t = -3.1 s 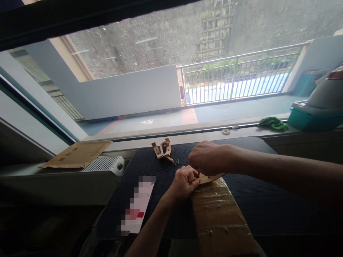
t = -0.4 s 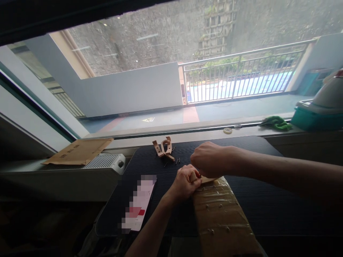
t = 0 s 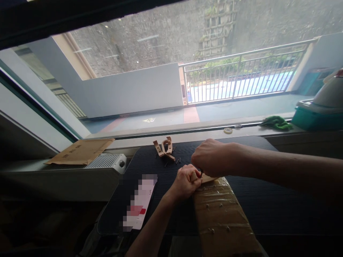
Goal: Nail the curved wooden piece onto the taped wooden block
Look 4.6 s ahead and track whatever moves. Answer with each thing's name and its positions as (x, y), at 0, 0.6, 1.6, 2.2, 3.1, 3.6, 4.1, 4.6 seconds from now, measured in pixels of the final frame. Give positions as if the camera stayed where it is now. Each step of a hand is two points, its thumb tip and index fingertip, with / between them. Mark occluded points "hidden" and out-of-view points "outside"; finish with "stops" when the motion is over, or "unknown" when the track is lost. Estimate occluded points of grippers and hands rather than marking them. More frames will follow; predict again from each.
curved wooden hook: (207, 179) (210, 176) (196, 165) (194, 164) (181, 165) (185, 166) (207, 182) (208, 178)
black-handled screwdriver: (202, 172) (210, 161) (208, 155) (224, 154) (205, 175) (225, 161) (242, 166) (238, 163)
left hand: (201, 180)/(199, 182) (200, 180)/(201, 178) (194, 170)/(192, 167) (188, 170)/(187, 168) (174, 169)/(177, 169) (179, 172)/(179, 172) (199, 188)/(197, 183) (196, 187)/(195, 180)
right hand: (208, 167)/(206, 170) (214, 161)/(217, 164) (204, 161)/(204, 164) (220, 161)/(217, 164) (205, 177)/(205, 180) (219, 166)/(218, 170) (234, 168)/(229, 169) (232, 168)/(228, 169)

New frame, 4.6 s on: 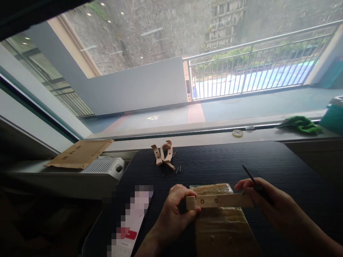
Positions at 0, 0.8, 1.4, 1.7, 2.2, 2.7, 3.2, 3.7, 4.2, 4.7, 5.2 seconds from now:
curved wooden hook: (213, 201) (211, 192) (193, 188) (193, 188) (193, 187) (193, 188) (194, 189) (194, 191) (212, 193) stops
black-handled screwdriver: (256, 185) (237, 174) (201, 192) (201, 193) (202, 193) (203, 193) (205, 183) (204, 187) (224, 184) (217, 188) (208, 187)
left hand: (198, 212)/(198, 202) (197, 200)/(197, 192) (203, 201)/(198, 194) (202, 200)/(197, 196) (204, 195)/(199, 180) (207, 198)/(202, 193) (205, 196)/(202, 191) (207, 201)/(202, 195) (206, 196)/(202, 195) stops
right hand: (247, 192)/(240, 191) (231, 178)/(227, 176) (204, 194)/(202, 194) (201, 196)/(203, 197) (205, 196)/(205, 197) (205, 197)/(205, 199) (204, 189)/(204, 189) (202, 197)/(203, 195) (229, 187)/(214, 183) (221, 193)/(220, 198) (218, 191)/(214, 194)

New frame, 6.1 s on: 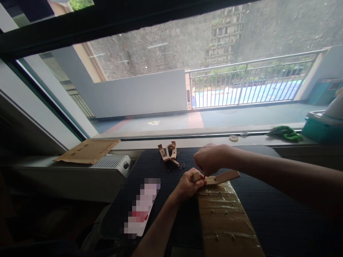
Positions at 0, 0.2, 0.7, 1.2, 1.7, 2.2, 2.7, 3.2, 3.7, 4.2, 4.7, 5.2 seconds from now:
right hand: (209, 174)/(209, 172) (211, 173)/(207, 173) (208, 172)/(209, 171) (204, 166)/(206, 168) (206, 168)/(207, 168) (207, 170)/(208, 169) (208, 169)/(210, 168) (209, 171)/(208, 171) (207, 169)/(206, 172) (211, 166)/(208, 170) (212, 169)/(208, 172) (212, 169)/(208, 170)

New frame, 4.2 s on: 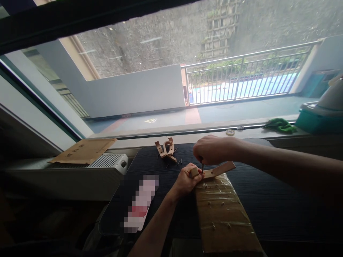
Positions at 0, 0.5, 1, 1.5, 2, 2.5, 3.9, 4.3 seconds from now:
right hand: (207, 160)/(204, 165) (208, 163)/(204, 166) (208, 163)/(205, 164) (206, 164)/(203, 163) (204, 163)/(204, 160) (203, 164)/(199, 164) (208, 166)/(205, 167) (204, 167)/(205, 165)

